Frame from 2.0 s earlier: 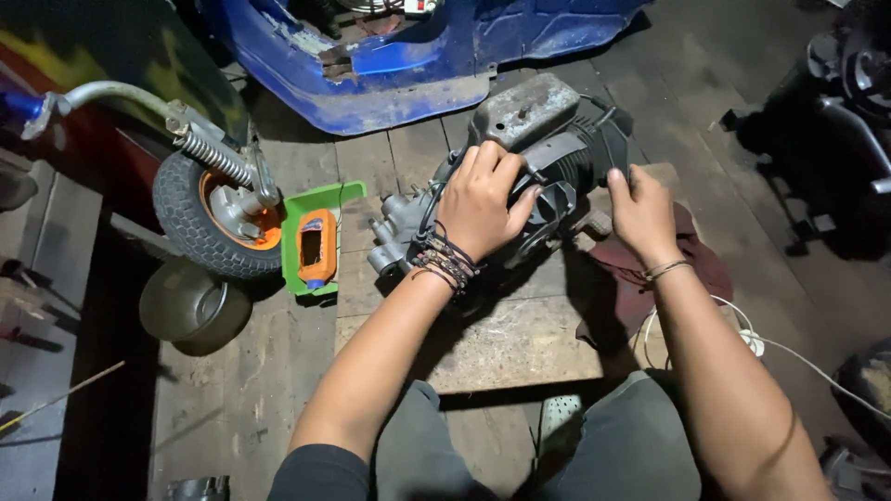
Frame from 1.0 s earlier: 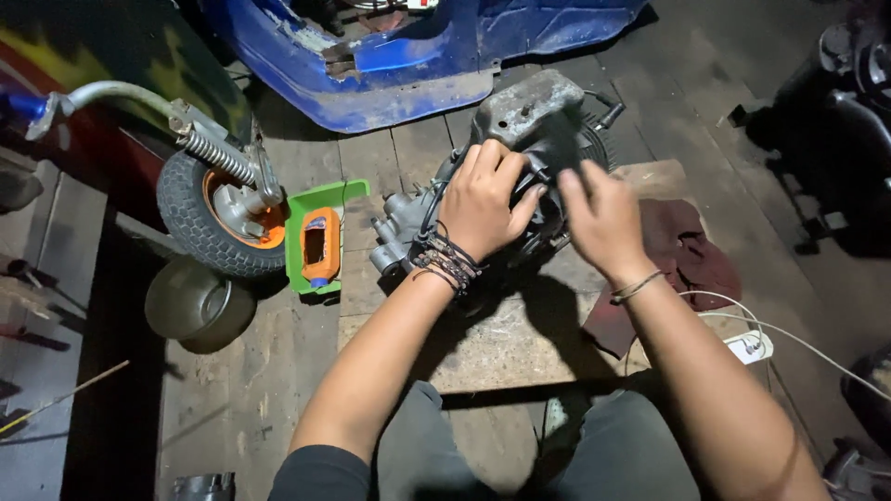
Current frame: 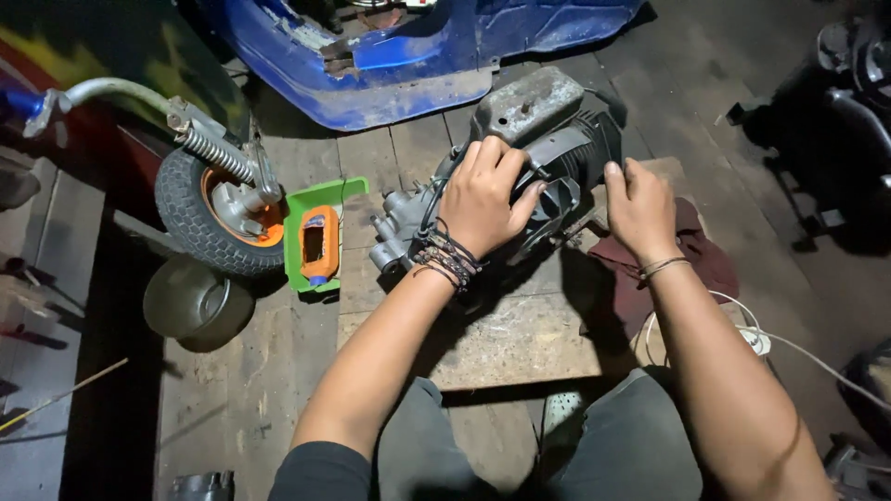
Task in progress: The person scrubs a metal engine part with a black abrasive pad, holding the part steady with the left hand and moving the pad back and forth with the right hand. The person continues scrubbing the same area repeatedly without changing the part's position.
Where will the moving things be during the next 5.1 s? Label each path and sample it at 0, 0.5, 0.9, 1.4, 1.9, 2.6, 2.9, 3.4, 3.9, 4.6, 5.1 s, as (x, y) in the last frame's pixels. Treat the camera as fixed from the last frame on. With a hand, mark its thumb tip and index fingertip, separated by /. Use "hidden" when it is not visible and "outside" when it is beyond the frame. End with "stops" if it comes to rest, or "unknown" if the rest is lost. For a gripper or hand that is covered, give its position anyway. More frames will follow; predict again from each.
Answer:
black abrasive scrubbing pad: (610, 143) (581, 140) (565, 142) (589, 133) (620, 130) (557, 154) (615, 142) (614, 138) (610, 131) (577, 150) (570, 155)
right hand: (614, 166)/(614, 179) (581, 168)/(592, 162) (569, 171)/(576, 162) (585, 157)/(589, 154) (622, 157)/(617, 163) (561, 184)/(557, 181) (618, 167)/(613, 169) (615, 164)/(616, 169) (607, 156)/(612, 156) (587, 175)/(590, 178) (587, 183)/(585, 176)

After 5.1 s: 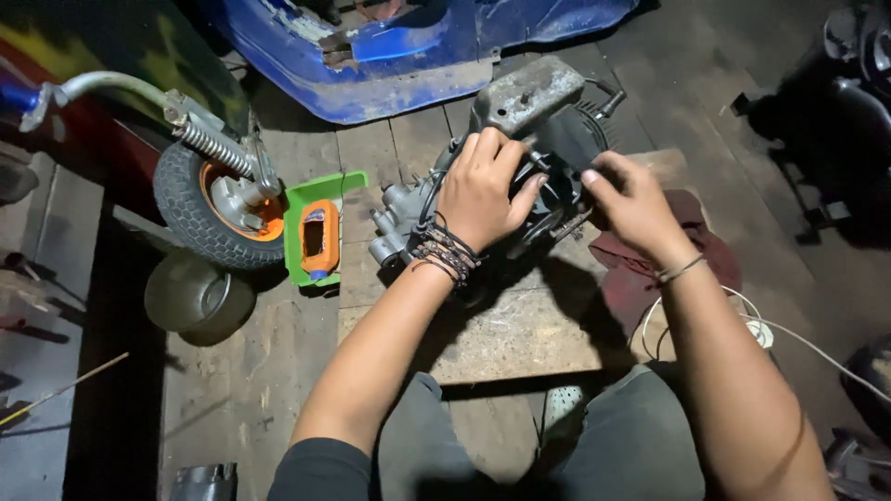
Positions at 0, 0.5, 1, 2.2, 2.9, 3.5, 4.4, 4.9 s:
black abrasive scrubbing pad: (569, 146) (576, 145) (590, 156) (578, 156) (576, 154) (597, 144) (602, 141) (579, 153)
right hand: (587, 175)/(585, 168) (592, 174)/(594, 168) (587, 168)/(595, 178) (573, 169)/(592, 180) (573, 169)/(593, 186) (593, 161)/(610, 179) (593, 153)/(613, 168) (569, 168)/(588, 180)

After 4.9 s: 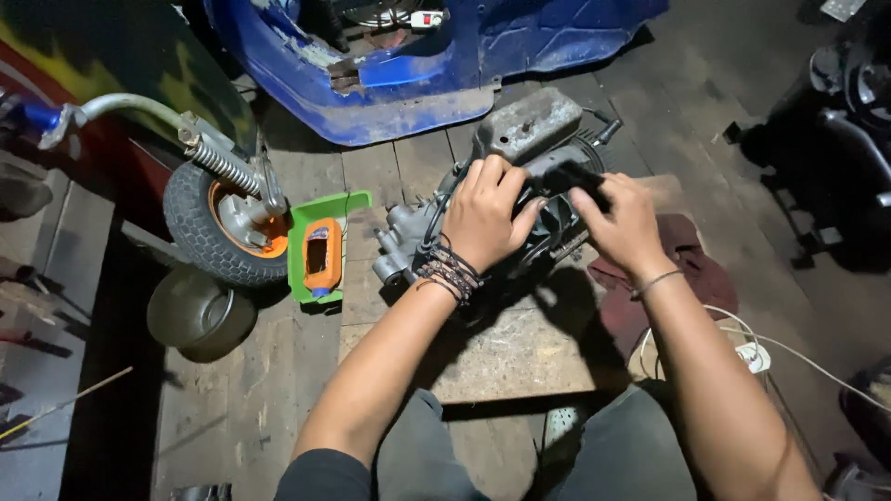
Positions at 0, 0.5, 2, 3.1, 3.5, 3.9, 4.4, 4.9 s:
black abrasive scrubbing pad: (578, 178) (598, 172) (571, 184) (586, 177) (602, 162) (585, 173) (612, 157) (602, 163)
left hand: (539, 202)/(523, 181) (537, 201)/(521, 182) (534, 202)/(520, 178) (537, 201)/(521, 179) (538, 204)/(527, 179) (537, 211)/(533, 166) (537, 212)/(532, 166) (536, 212)/(531, 159)
right hand: (569, 192)/(587, 203) (593, 191)/(610, 208) (580, 192)/(601, 181) (583, 197)/(607, 198) (606, 188)/(637, 206) (586, 197)/(604, 208) (624, 183)/(634, 195) (603, 196)/(602, 209)

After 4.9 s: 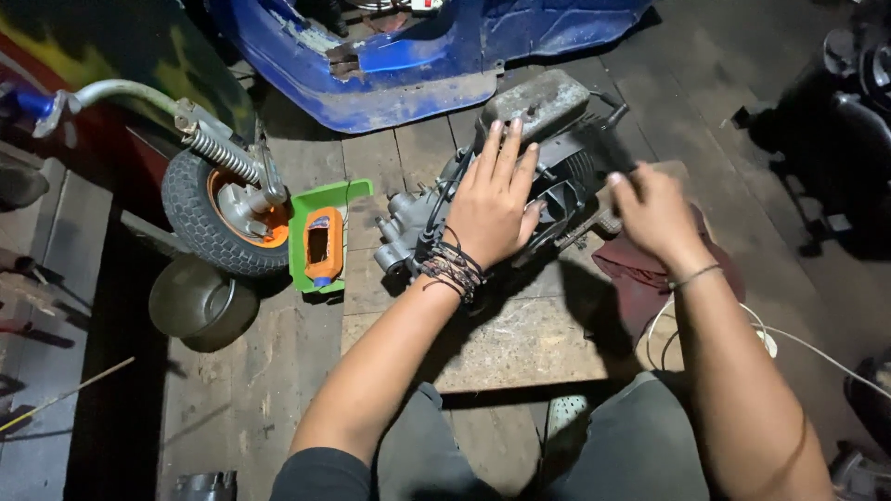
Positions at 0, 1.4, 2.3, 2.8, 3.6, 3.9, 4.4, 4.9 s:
black abrasive scrubbing pad: (608, 150) (613, 146) (577, 166) (616, 148) (576, 160) (590, 153) (599, 159) (615, 142)
left hand: (540, 201)/(535, 146) (538, 201)/(534, 146) (538, 203)/(531, 152) (540, 203)/(532, 146) (540, 203)/(529, 153) (541, 202)/(533, 147) (542, 201)/(534, 146) (531, 196)/(508, 126)
right hand: (609, 184)/(608, 198) (622, 171)/(621, 179) (595, 197)/(597, 206) (630, 177)/(631, 191) (594, 189)/(593, 205) (601, 180)/(601, 200) (613, 181)/(617, 194) (644, 166)/(639, 149)

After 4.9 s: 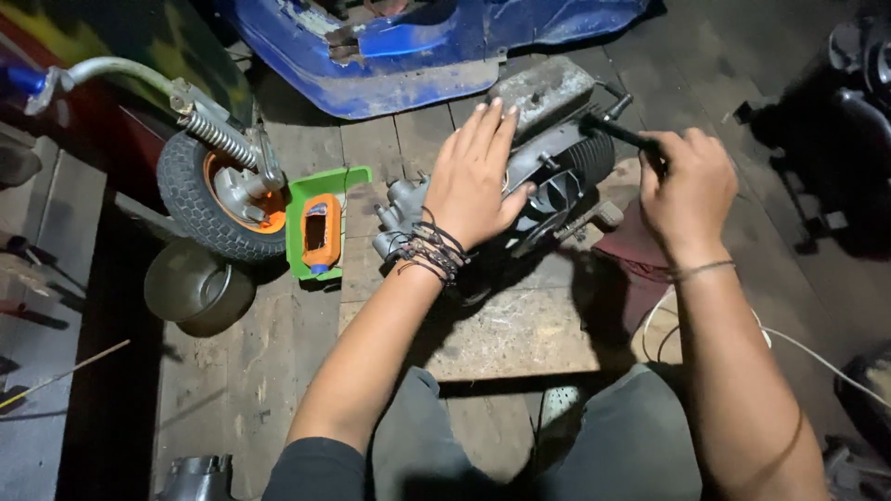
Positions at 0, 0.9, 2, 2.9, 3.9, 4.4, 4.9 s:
black abrasive scrubbing pad: (620, 132) (551, 159) (597, 125) (592, 128) (600, 141) (628, 135) (591, 152)
left hand: (533, 185)/(512, 112) (526, 196)/(507, 110) (530, 190)/(517, 116) (529, 191)/(518, 116) (533, 192)/(528, 118) (536, 198)/(532, 124) (537, 197)/(534, 131)
right hand: (647, 157)/(643, 139) (605, 157)/(588, 153) (634, 165)/(626, 132) (626, 157)/(611, 134) (614, 173)/(615, 164) (647, 166)/(647, 159) (615, 180)/(611, 191)

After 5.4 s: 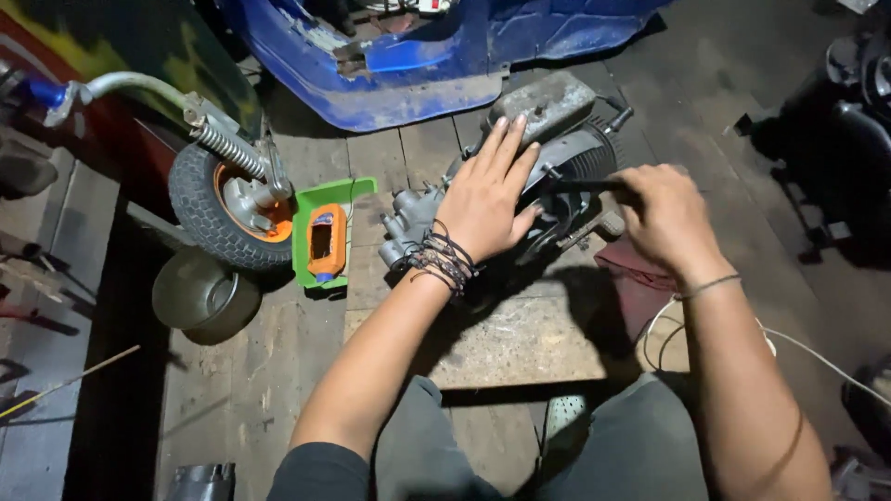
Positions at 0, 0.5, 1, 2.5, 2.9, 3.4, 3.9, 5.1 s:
black abrasive scrubbing pad: (588, 186) (614, 157) (583, 177) (641, 156) (600, 190) (614, 183) (606, 178) (598, 175)
right hand: (622, 203)/(614, 184) (656, 189)/(645, 157) (638, 199)/(616, 168) (659, 187)/(665, 197) (623, 214)/(619, 201) (634, 208)/(639, 199) (635, 196)/(627, 181) (609, 190)/(612, 182)

